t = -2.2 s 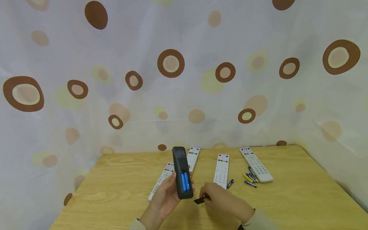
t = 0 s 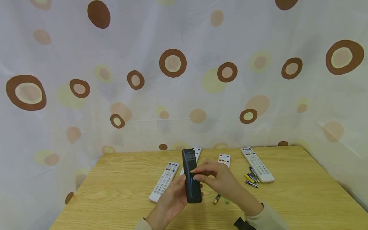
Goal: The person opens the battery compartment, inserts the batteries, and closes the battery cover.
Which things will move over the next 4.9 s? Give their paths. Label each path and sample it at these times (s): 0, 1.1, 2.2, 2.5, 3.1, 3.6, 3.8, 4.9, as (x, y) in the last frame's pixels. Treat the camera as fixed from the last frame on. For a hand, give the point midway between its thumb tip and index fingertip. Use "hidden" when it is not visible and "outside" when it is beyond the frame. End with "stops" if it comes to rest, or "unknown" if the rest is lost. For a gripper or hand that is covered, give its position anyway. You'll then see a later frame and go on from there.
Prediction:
black remote control: (191, 175) (191, 176) (146, 172) (144, 177) (142, 179) (142, 180) (142, 180) (146, 173)
left hand: (194, 170) (195, 172) (153, 169) (150, 173) (150, 176) (150, 177) (150, 177) (155, 177)
right hand: (197, 172) (199, 174) (201, 181) (202, 182) (202, 183) (202, 183) (202, 183) (198, 184)

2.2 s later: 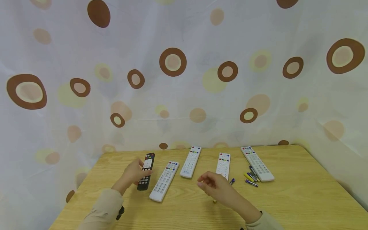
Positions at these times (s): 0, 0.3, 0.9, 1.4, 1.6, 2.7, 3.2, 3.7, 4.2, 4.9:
black remote control: (146, 171) (144, 176) (143, 178) (143, 179) (143, 179) (147, 174) stops
left hand: (153, 168) (151, 172) (150, 175) (150, 175) (150, 176) (155, 176) stops
right hand: (201, 180) (202, 181) (202, 182) (202, 182) (202, 182) (198, 183) (176, 175) (170, 179) (164, 187) (165, 187)

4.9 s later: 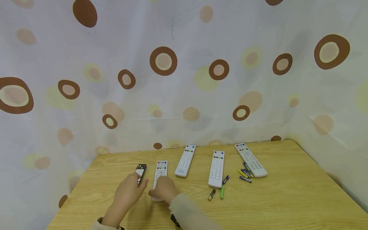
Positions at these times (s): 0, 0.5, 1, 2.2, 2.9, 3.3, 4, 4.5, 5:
white remote control: (160, 179) (156, 174) (160, 167) (169, 171) (170, 173) (171, 176) (172, 177) (173, 172) (173, 172)
white battery cover: hidden hidden hidden (172, 184) (173, 188) (173, 190) (173, 192) (173, 187) (175, 187)
left hand: (149, 177) (149, 175) (155, 174) (167, 157) (170, 159) (172, 162) (176, 165) stops
right hand: (160, 187) (159, 183) (166, 173) (177, 179) (180, 175) (178, 192) (178, 193) (178, 188) (180, 187)

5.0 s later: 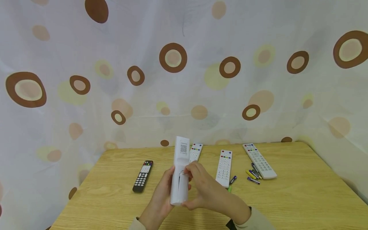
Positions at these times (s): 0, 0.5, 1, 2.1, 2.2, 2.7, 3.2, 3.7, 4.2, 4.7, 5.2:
white battery cover: (182, 186) (184, 185) (188, 181) (203, 200) (203, 203) stops
right hand: (187, 186) (187, 179) (192, 174) (207, 189) (207, 191) (207, 191) (205, 190) (212, 178) (229, 180) (234, 187) (234, 189)

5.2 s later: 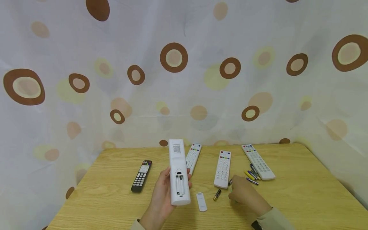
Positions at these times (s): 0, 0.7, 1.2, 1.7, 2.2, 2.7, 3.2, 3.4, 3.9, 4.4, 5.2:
green battery: hidden (211, 185) (185, 184) (185, 184) (186, 180) (182, 185) (182, 188) (181, 189) (178, 186) stops
right hand: (233, 189) (212, 179) (192, 186) (191, 187) (185, 177) (186, 177) (185, 181) (185, 184) (182, 183) (192, 177) (232, 169)

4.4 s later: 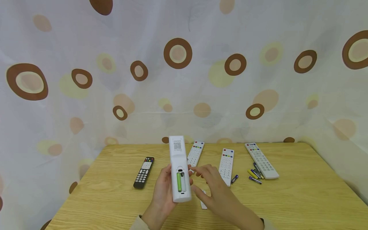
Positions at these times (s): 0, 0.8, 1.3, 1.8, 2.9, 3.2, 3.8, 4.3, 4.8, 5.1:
yellow battery: (252, 174) (252, 174) (252, 174) (249, 172) (228, 168) (224, 168) (214, 173) (208, 177) stops
right hand: (195, 176) (235, 167) (252, 167) (252, 170) (229, 160) (224, 159) (219, 165) (216, 170) (214, 170) (211, 168)

